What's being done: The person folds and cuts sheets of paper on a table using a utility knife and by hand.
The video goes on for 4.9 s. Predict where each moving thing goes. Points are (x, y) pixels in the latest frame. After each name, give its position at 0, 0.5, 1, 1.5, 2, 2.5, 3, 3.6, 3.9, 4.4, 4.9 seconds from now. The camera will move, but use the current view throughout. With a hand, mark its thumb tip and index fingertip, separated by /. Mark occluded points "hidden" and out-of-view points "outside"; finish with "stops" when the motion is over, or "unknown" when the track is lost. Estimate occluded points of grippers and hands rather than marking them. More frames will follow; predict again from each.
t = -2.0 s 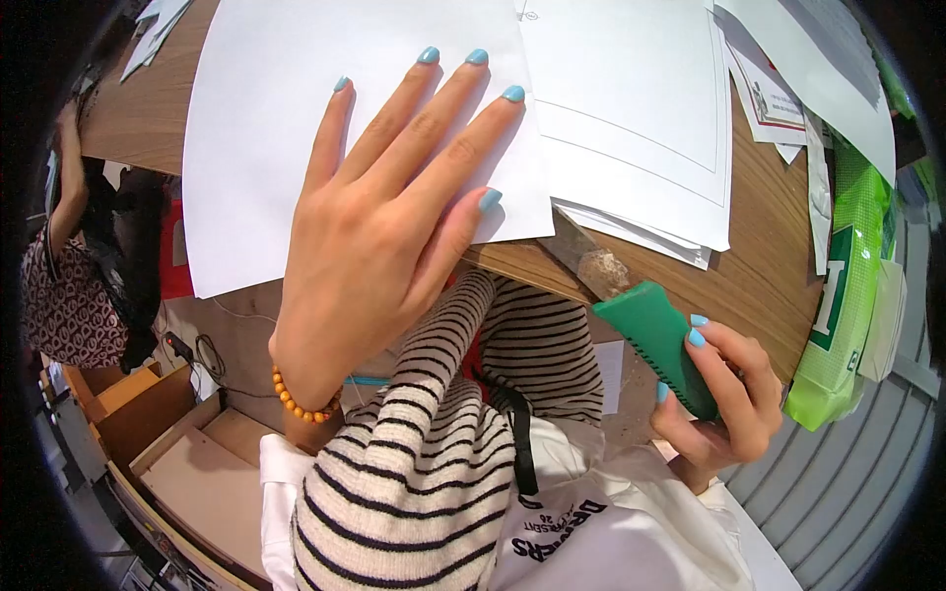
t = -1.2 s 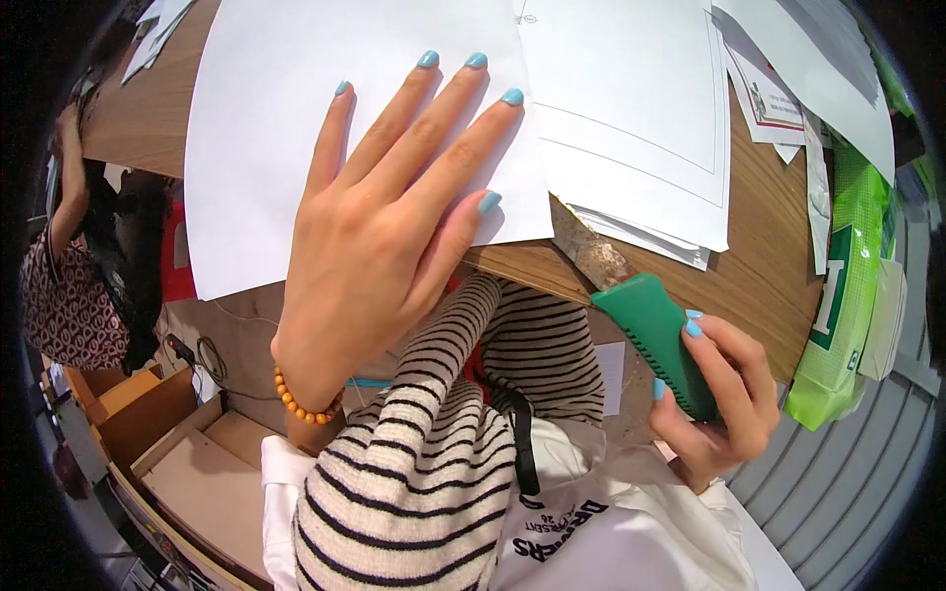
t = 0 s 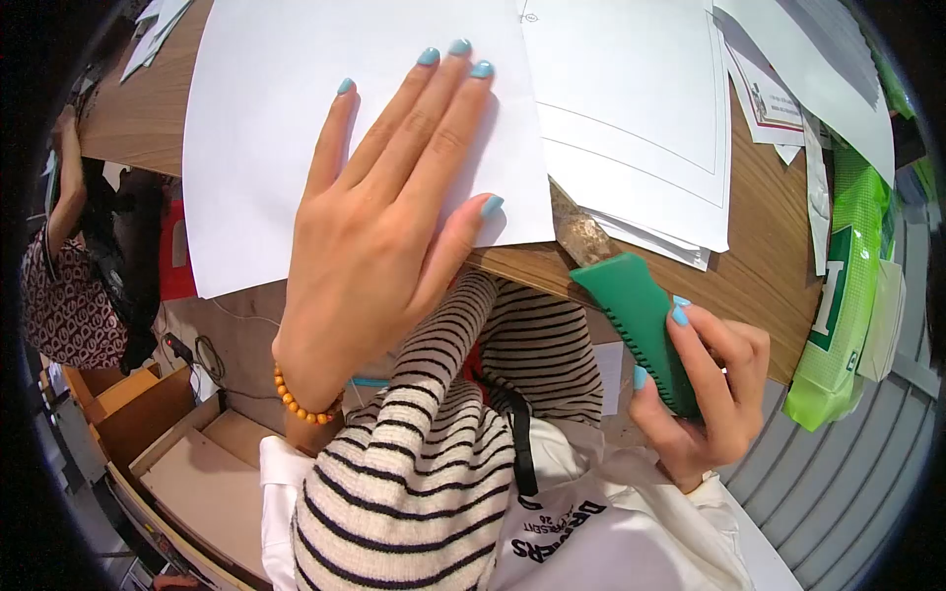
green utility knife: (627, 303) (626, 291) (625, 279) (626, 259) (619, 216) (697, 298) (697, 261) (687, 245) (687, 161) outside outside
folded white paper sheet: (321, 118) (320, 115) (320, 112) (319, 109) (319, 109) (317, 121) (330, 108) (324, 49) (332, 48) (343, 50) (345, 31)
right hand: (647, 374)/(670, 322) (648, 370)/(672, 310) (649, 359)/(676, 299) (651, 333)/(678, 278) (646, 292)/(675, 232) (697, 342)/(736, 291) (721, 308)/(737, 251) (700, 316)/(749, 236) (698, 247)/(747, 160) (663, 52)/outside outside

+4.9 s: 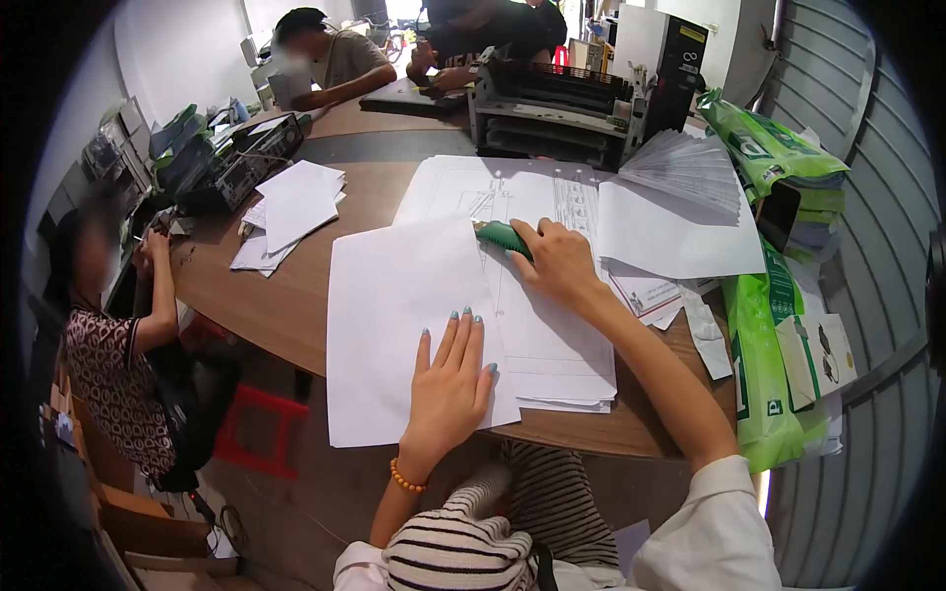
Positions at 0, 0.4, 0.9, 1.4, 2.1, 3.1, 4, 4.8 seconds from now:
green utility knife: (503, 236) (519, 195) (520, 192) (536, 205) stops
folded white paper sheet: (415, 320) (416, 315) (440, 297) (424, 286) (423, 315) (404, 295) (429, 323) (458, 338)
right hand: (517, 256)/(518, 225) (522, 212)/(536, 187) (522, 201)/(531, 179) (497, 208)/(486, 205) (445, 236)/(433, 222) (402, 368)/(395, 347) (423, 280)/(426, 267) (440, 193)/(397, 206)

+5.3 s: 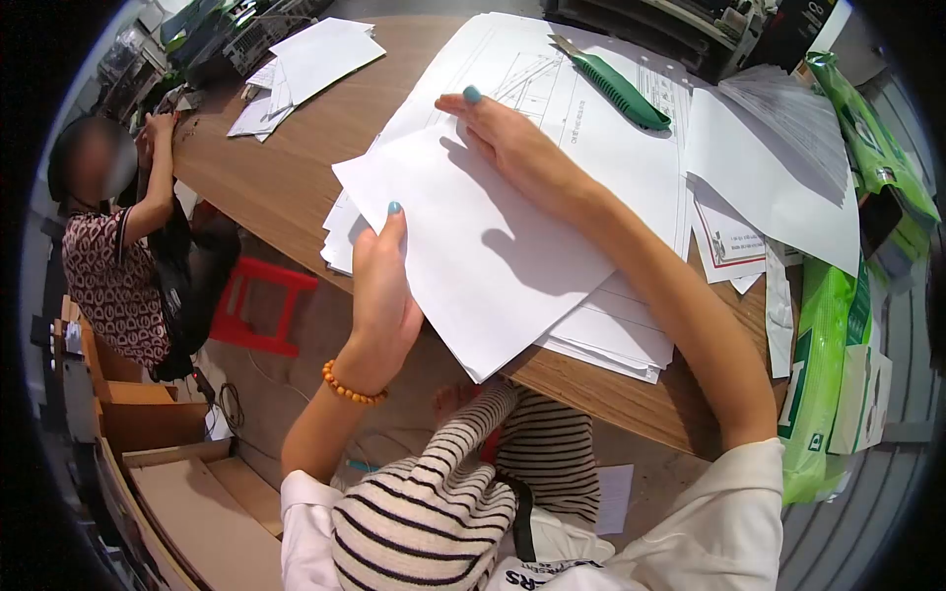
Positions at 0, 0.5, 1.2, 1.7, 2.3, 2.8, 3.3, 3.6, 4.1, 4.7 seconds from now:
green utility knife: (613, 87) (613, 87) (613, 87) (613, 87) (613, 87) (593, 68) (591, 86) (606, 150) (594, 162) (589, 155)
folded white paper sheet: (473, 244) (478, 248) (488, 252) (464, 210) (448, 213) (384, 192) (382, 189) (381, 189) (379, 191) (390, 195)
left hand: (400, 205)/(423, 194) (405, 209)/(420, 195) (413, 212)/(426, 201) (370, 212)/(383, 197) (365, 209)/(379, 195) (324, 185)/(321, 174) (324, 190)/(322, 179) (323, 190)/(320, 178) (322, 188)/(318, 179) (312, 160)/(257, 142)
right hand: (467, 87)/(439, 99) (449, 105)/(451, 78) (492, 82)/(499, 63) (496, 58)/(478, 22) (469, 118)/(473, 77) (584, 105)/(602, 76) (634, 114)/(618, 84) (668, 165)/(631, 124) (655, 177)/(615, 138) (646, 178)/(614, 141)

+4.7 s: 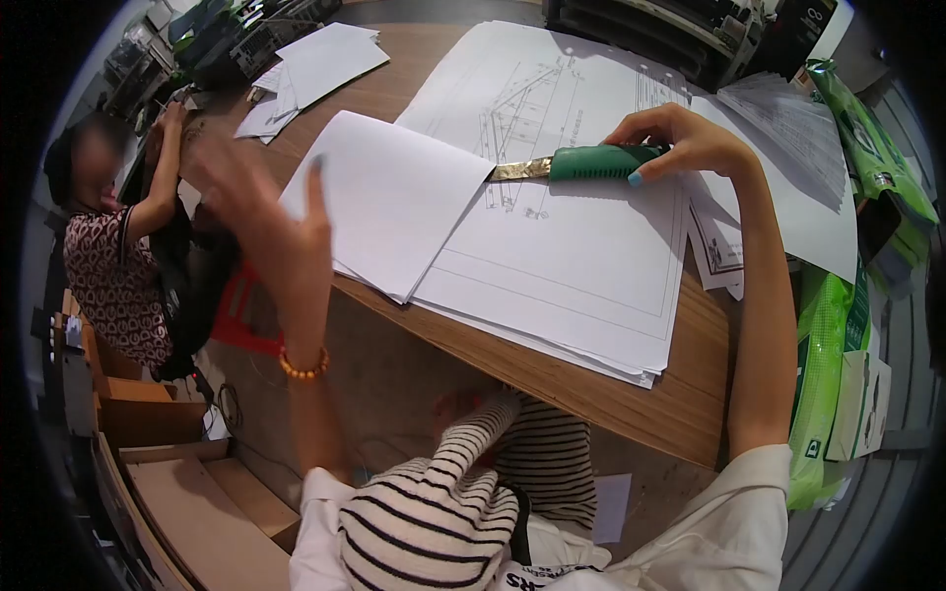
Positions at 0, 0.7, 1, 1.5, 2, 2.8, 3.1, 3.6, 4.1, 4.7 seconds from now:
green utility knife: (587, 163) (572, 164) (581, 161) (560, 151) (547, 142) (572, 150) (547, 143) (577, 182) (544, 158) (529, 150)
folded white paper sheet: (390, 199) (383, 203) (381, 205) (383, 205) (387, 203) (407, 200) (406, 201) (419, 211) (411, 211) (406, 213)
right hand: (642, 185)/(611, 148) (590, 184)/(585, 155) (605, 180)/(594, 153) (579, 170)/(564, 141) (566, 160)/(549, 128) (600, 165)/(584, 138) (571, 161)/(551, 131) (589, 203)/(581, 167) (564, 175)/(551, 148) (544, 163)/(533, 135)

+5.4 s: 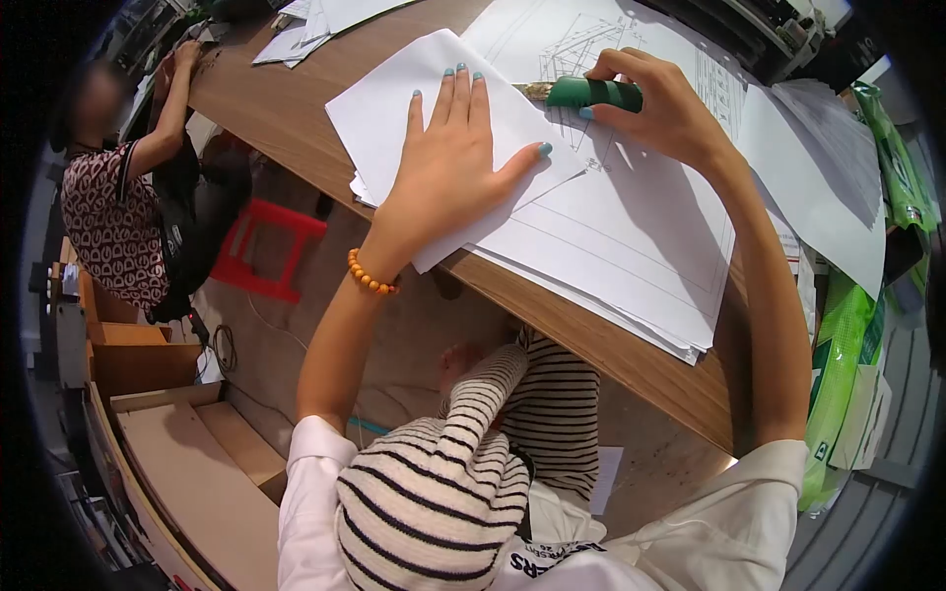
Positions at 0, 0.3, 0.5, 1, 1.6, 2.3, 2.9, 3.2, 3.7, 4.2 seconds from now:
green utility knife: (581, 93) (575, 90) (578, 88) (526, 47) (556, 12) (557, 16) (565, 16) (565, 19) (607, 19) (781, 127)
folded white paper sheet: (448, 145) (449, 141) (447, 143) (448, 141) (460, 143) (453, 139) outside (414, 12) stops
large sheet with truss drawing: (606, 177) (606, 177) (606, 177) (606, 177) (606, 177) (606, 177) (606, 177) (606, 177) (587, 133) (615, 116)
left hand: (531, 150)/(470, 79) (534, 155)/(470, 79) (533, 154)/(471, 79) (533, 156)/(473, 82) (441, 59)/(415, 25) (403, 86)/(394, 61) (281, 22)/(274, 16) (302, 120)/(321, 79) (510, 255)/(534, 135) (494, 230)/(526, 196)
right hand: (596, 105)/(598, 81) (594, 102)/(594, 77) (595, 105)/(595, 77) (530, 60)/(540, 38) (560, 28)/(576, 12) (555, 31)/(573, 20) (562, 29)/(581, 21) (564, 32)/(582, 26) (608, 34)/(627, 29) (772, 115)/(779, 106)

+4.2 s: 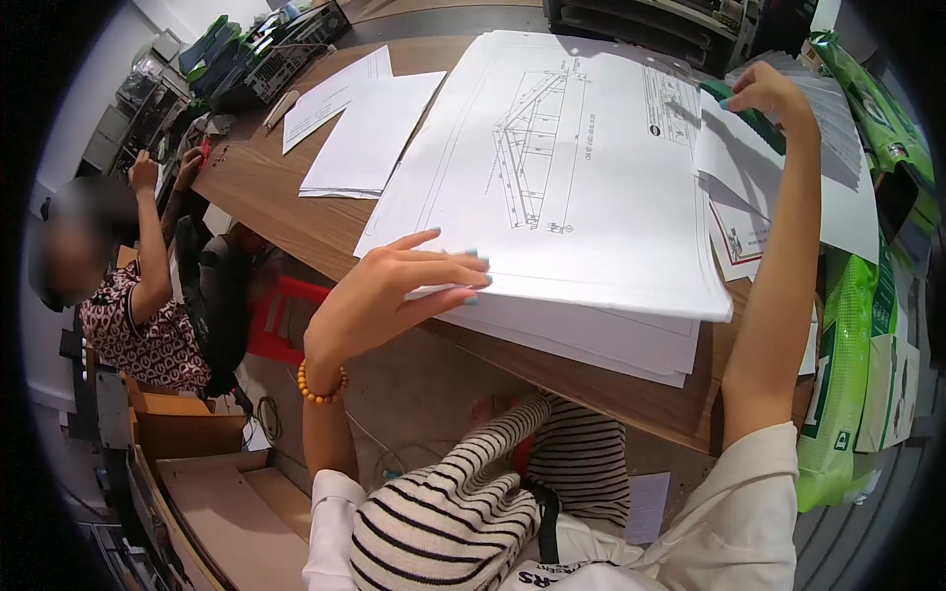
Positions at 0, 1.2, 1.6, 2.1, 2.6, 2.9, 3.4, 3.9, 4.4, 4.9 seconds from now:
green utility knife: (743, 114) hidden hidden (736, 140) stops
large sheet with truss drawing: (550, 177) (505, 170) (439, 129) (468, 145) (507, 256) (517, 223) (496, 210) (466, 187) (479, 179) (485, 175)
left hand: (462, 310)/(484, 275) (372, 170)/(356, 121) (366, 211)/(286, 97) (297, 274)/(257, 186) (347, 335)/(326, 266) (377, 280)/(334, 238) (525, 309)/(507, 226) (491, 257)/(464, 179) (484, 245)/(482, 200) (478, 239)/(483, 195)
right hand: (730, 105)/(737, 91) (547, 161)/(521, 124) (601, 223)/(568, 200) (487, 351)/(448, 343) (583, 232)/(563, 204) (593, 119)/(571, 95) (544, 102)/(515, 71) (538, 270)/(493, 202) (552, 260)/(514, 193) (543, 252)/(514, 191)

